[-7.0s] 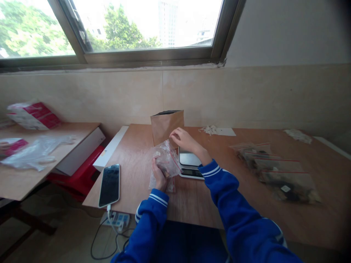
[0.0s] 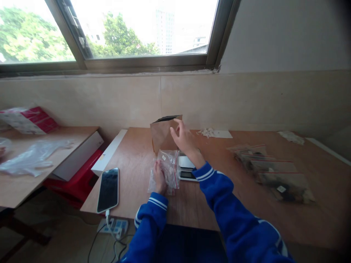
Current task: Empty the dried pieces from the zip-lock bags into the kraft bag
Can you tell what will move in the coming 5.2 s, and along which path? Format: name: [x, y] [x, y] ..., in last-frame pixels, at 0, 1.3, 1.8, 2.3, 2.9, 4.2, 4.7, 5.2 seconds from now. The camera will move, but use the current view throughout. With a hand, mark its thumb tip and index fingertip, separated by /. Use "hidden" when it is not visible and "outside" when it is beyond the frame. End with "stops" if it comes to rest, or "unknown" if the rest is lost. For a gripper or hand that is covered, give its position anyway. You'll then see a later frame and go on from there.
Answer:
clear zip-lock bag with red seal: hidden [167, 168] [159, 177] stops
clear zip-lock bag with red seal: [287, 188] [287, 188] [287, 188] [267, 188] [228, 188] [195, 197] [197, 189] [209, 199]
right hand: [172, 130]/[174, 123] [201, 181]/[196, 180] [263, 195]/[290, 195] unknown

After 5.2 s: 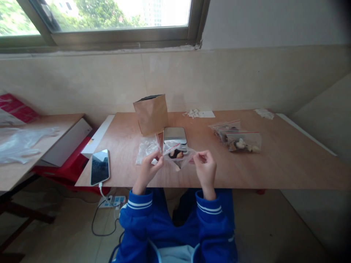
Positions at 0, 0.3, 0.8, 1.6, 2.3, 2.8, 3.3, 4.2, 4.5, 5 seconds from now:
clear zip-lock bag with red seal: [178, 156] [179, 149] [163, 144] [154, 142] [154, 140] [149, 140] stops
bunch of dark dried pieces: [175, 153] [178, 150] [163, 144] [162, 140] [162, 138] [163, 97] [145, 92] hidden hidden hidden
left hand: [165, 157]/[162, 164] [162, 149]/[166, 155] [154, 143]/[163, 141] [154, 143]/[154, 141] [152, 143]/[156, 140] [149, 145]/[150, 141] [150, 145]/[151, 141] [150, 145]/[151, 141] [150, 145]/[151, 141] [152, 147]/[150, 143]
right hand: [190, 153]/[194, 158] [193, 148]/[194, 152] [174, 143]/[174, 140] unknown

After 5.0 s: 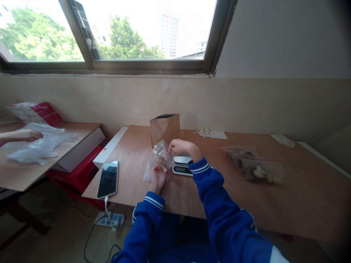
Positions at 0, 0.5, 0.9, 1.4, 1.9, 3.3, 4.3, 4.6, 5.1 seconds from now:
clear zip-lock bag with red seal: [162, 157] [163, 156] [165, 151] [165, 151] [162, 149] stops
small brown dried pieces: hidden hidden hidden [165, 152] [168, 141] [166, 111] [164, 116] hidden hidden
right hand: [173, 150]/[169, 154] [162, 160]/[160, 157] [165, 157]/[163, 153] [165, 155]/[165, 155] [168, 145]/[166, 143] [164, 113]/[161, 111] [160, 120]/[166, 117] [161, 121]/[166, 119] [171, 137]/[172, 143]

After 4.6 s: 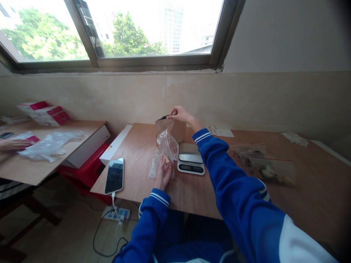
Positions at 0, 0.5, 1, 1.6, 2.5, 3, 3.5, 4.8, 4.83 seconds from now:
clear zip-lock bag with red seal: [167, 147] [166, 146] [166, 148] [162, 146] [165, 145] [197, 162] [201, 165] [177, 163] [177, 163]
pale dried slice: hidden hidden [165, 151] [175, 114] hidden hidden hidden hidden hidden
left hand: [164, 159]/[164, 154] [164, 160]/[162, 154] [165, 160]/[163, 155] [163, 161]/[160, 154] [165, 160]/[163, 154] [183, 166]/[184, 164] [177, 162]/[177, 162] [168, 164]/[165, 160] [166, 164]/[163, 160]
right hand: [166, 119]/[171, 116] [177, 135]/[177, 141] [165, 159]/[165, 156] [176, 115]/[176, 112] [181, 116]/[180, 112] [206, 156]/[201, 156] [190, 171]/[189, 162] [218, 164]/[214, 158] [223, 166]/[220, 160]

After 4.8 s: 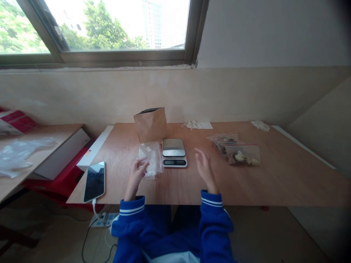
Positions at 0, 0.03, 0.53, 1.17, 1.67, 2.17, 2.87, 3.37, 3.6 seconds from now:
clear zip-lock bag with red seal: [243, 154] [243, 154] [244, 154] [240, 155] [170, 160] [164, 168] [153, 155] [155, 158] [156, 158]
left hand: [150, 162]/[148, 158] [148, 161]/[146, 158] [141, 165]/[132, 156] [145, 165]/[141, 158] [165, 161]/[162, 151] [159, 163]/[162, 162] [157, 157]/[158, 161] [158, 159]/[158, 164] [161, 160]/[161, 165]
right hand: [197, 156]/[194, 151] [202, 157]/[200, 151] [227, 167]/[227, 161] [243, 162]/[239, 153] [183, 157]/[171, 153] [179, 161]/[167, 159] [158, 160]/[157, 160] [160, 159]/[157, 163] [162, 159]/[160, 162]

